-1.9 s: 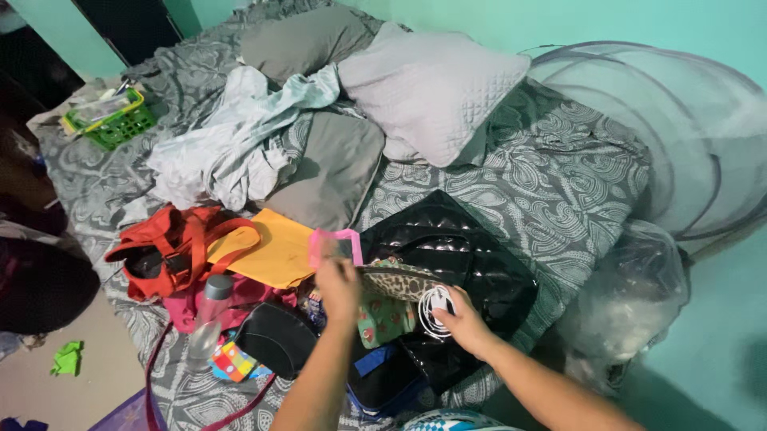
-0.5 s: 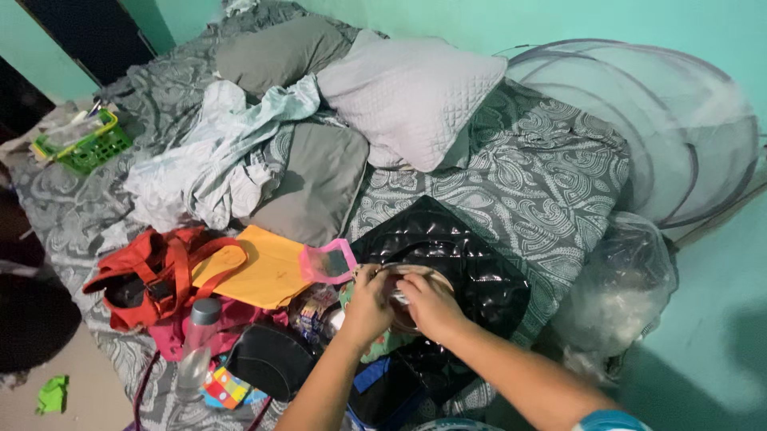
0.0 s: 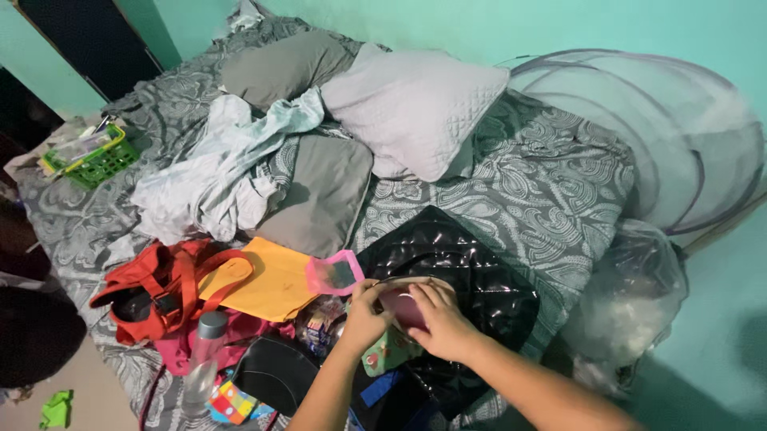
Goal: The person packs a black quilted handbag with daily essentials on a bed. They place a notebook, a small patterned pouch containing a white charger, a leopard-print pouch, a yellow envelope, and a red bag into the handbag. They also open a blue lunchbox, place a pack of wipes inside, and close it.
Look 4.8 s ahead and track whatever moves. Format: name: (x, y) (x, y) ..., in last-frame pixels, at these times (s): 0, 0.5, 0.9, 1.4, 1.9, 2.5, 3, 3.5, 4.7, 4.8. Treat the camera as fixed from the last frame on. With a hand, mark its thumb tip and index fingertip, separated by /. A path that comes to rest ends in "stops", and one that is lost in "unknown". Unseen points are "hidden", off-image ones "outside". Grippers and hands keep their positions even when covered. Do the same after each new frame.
white coiled charger cable: (409, 296) (425, 309) hidden hidden hidden hidden hidden hidden hidden hidden
leopard-print pouch: (407, 303) (414, 310) (399, 297) (387, 278) (408, 298) (407, 302) (417, 287) (414, 298) (421, 306) (417, 296)
left hand: (387, 312)/(388, 284) (385, 305)/(383, 272) (380, 275)/(372, 265) (370, 255)/(357, 247) (398, 272)/(388, 257) (404, 287)/(405, 255) (390, 267)/(395, 252) (388, 327)/(373, 300) (415, 316)/(410, 288) (407, 310)/(404, 284)
right hand: (412, 332)/(415, 286) (431, 308)/(423, 291) (404, 293)/(405, 259) (398, 260)/(392, 250) (417, 272)/(414, 253) (409, 277)/(404, 272) (426, 257)/(428, 253) (435, 276)/(439, 271) (426, 284)/(430, 280) (429, 277)/(434, 273)

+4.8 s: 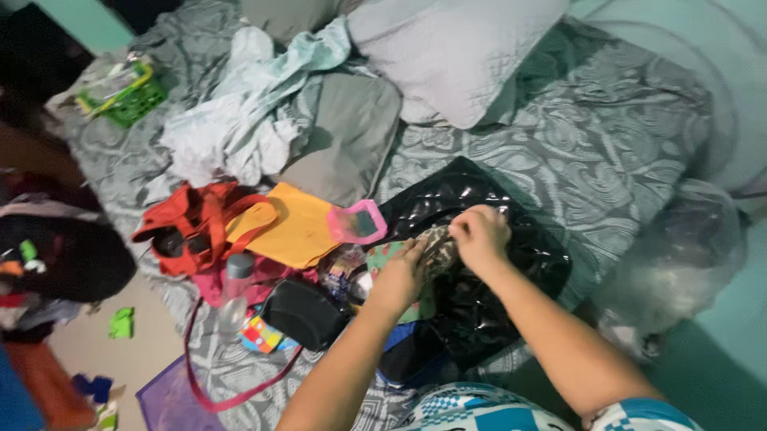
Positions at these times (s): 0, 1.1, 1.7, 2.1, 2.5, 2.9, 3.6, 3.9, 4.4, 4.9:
leopard-print pouch: (439, 250) (426, 308) (404, 304) (340, 349) (320, 330) (297, 336) (450, 268) (473, 269) (489, 242) (510, 180)
green patterned pouch: (387, 269) (387, 269) (387, 269) (388, 287) (355, 287) (325, 333) stops
black quilted handbag: (479, 247) (479, 247) (479, 247) (479, 247) (479, 247) (464, 247) (483, 245) (486, 249) (475, 242) (498, 185)
left hand: (427, 264)/(425, 238) (446, 282)/(426, 256) (408, 306)/(392, 278) (351, 311)/(322, 301) (321, 293)/(301, 284) (306, 296)/(273, 286) (415, 228)/(416, 226) (434, 240)/(438, 242) (457, 224)/(451, 232) (462, 203)/(450, 192)
right hand: (452, 231)/(458, 228) (437, 258)/(438, 242) (413, 272)/(417, 263) (429, 261)/(443, 243) (381, 312)/(380, 296) (417, 296)/(420, 272) (505, 205)/(501, 191) (530, 193)/(530, 183) (532, 188)/(524, 178) (554, 134)/(548, 127)

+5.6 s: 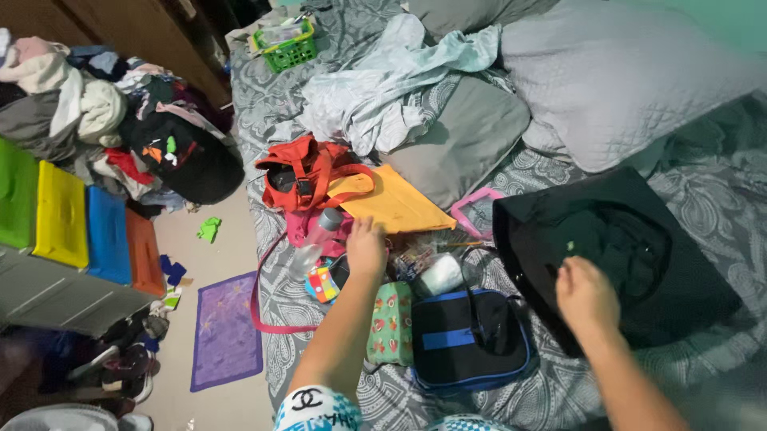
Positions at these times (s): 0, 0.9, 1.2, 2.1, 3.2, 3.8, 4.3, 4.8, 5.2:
black quilted handbag: (605, 257) (605, 257) (605, 257) (544, 259) (570, 218) (560, 232) (554, 235) (543, 237) (545, 254)
yellow envelope: (388, 201) (493, 260) (511, 269) (655, 306) (636, 350) (625, 356) (600, 264) hidden hidden
left hand: (381, 242)/(380, 226) (424, 280)/(429, 287) (445, 281)/(447, 249) (504, 310)/(510, 291) (551, 227)/(552, 222) (567, 178)/(556, 175) (550, 259)/(568, 228) (516, 294)/(548, 261) (487, 286)/(525, 265)
right hand: (562, 273)/(568, 263) (509, 281)/(498, 265) (616, 300)/(550, 274) (704, 339)/(687, 322) (719, 373)/(681, 365) (696, 375)/(669, 369) (596, 268)/(601, 252) (529, 245)/(513, 239) (544, 349)/(538, 308)

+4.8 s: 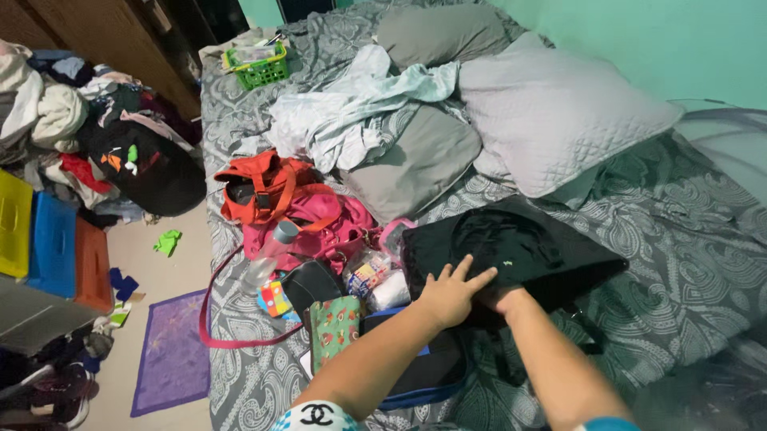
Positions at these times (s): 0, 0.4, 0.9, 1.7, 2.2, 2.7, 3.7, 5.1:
green patterned pouch: (334, 332) (334, 332) (334, 332) (344, 325) (337, 351) (331, 345) (300, 342) (300, 342)
black quilted handbag: (503, 254) (504, 270) (499, 270) (497, 246) (505, 244) stops
red fabric bag: (266, 188) (266, 188) (266, 188) (266, 188) (266, 188) (266, 188) (260, 172) (449, 280)
left hand: (469, 305)/(497, 273) (444, 298)/(478, 277) (439, 279)/(447, 239) (366, 335)/(326, 299) (335, 351)/(317, 327) (318, 334)/(323, 321) (276, 222)/(256, 203) (438, 306)/(433, 256)
right hand: (487, 259)/(473, 254) (496, 358)/(491, 318) (525, 285)/(527, 280) (440, 286)/(442, 279) (379, 293)/(374, 264) (374, 285)/(371, 276) (302, 202)/(291, 187) (495, 338)/(496, 326)

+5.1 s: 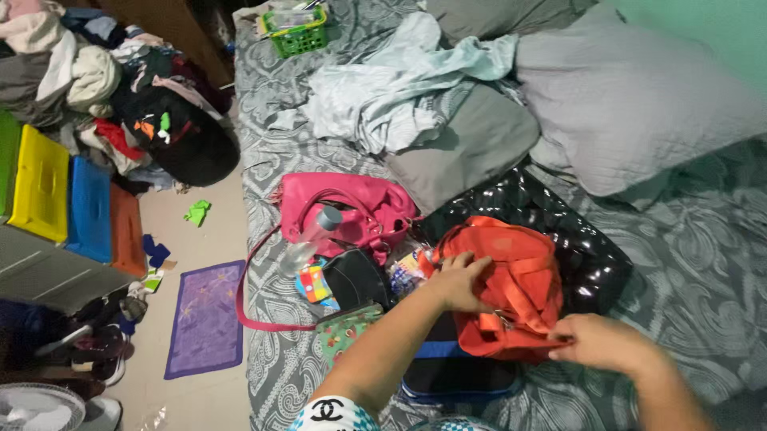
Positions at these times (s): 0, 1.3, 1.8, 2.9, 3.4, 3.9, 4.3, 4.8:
red fabric bag: (503, 287) (494, 298) (495, 296) (490, 310) (488, 291) (486, 289) (484, 288) (486, 306)
small blue and yellow item: hidden hidden hidden (393, 292) (370, 300) stops
left hand: (492, 316)/(486, 259) (434, 249)/(437, 243) (466, 311)/(489, 269) (359, 307)/(350, 287) (435, 288)/(396, 262) (454, 296)/(452, 286) (436, 272)/(442, 265) (445, 295)/(426, 277)
right hand: (556, 357)/(555, 342) (454, 259)/(437, 248) (442, 269)/(426, 250) (405, 299)/(412, 283) (483, 255)/(472, 243) (446, 272)/(438, 263) (452, 259)/(449, 256) (559, 266)/(521, 273)

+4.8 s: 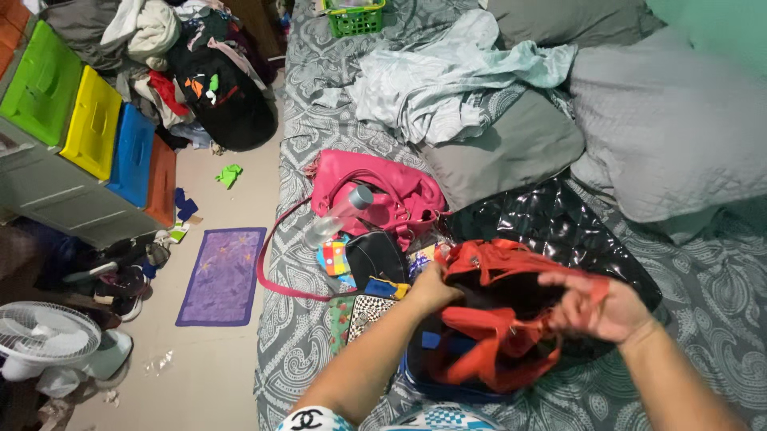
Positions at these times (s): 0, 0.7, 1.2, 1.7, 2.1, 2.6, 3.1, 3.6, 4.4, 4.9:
left hand: (461, 295)/(444, 274) (457, 306)/(455, 287) (461, 306)/(456, 282) (464, 288)/(455, 268) (471, 293)/(460, 268) (472, 293)/(465, 271) (466, 307)/(458, 282) (463, 313)/(457, 289) (465, 312)/(493, 289) (456, 318)/(475, 293)
right hand: (585, 283)/(544, 284) (486, 299)/(477, 284) (484, 289)/(466, 272) (519, 269)/(512, 255) (523, 264)/(521, 264) (505, 283)/(505, 249) (505, 308)/(501, 306) (490, 290)/(489, 290) (511, 286)/(502, 283) (496, 288)/(488, 294)

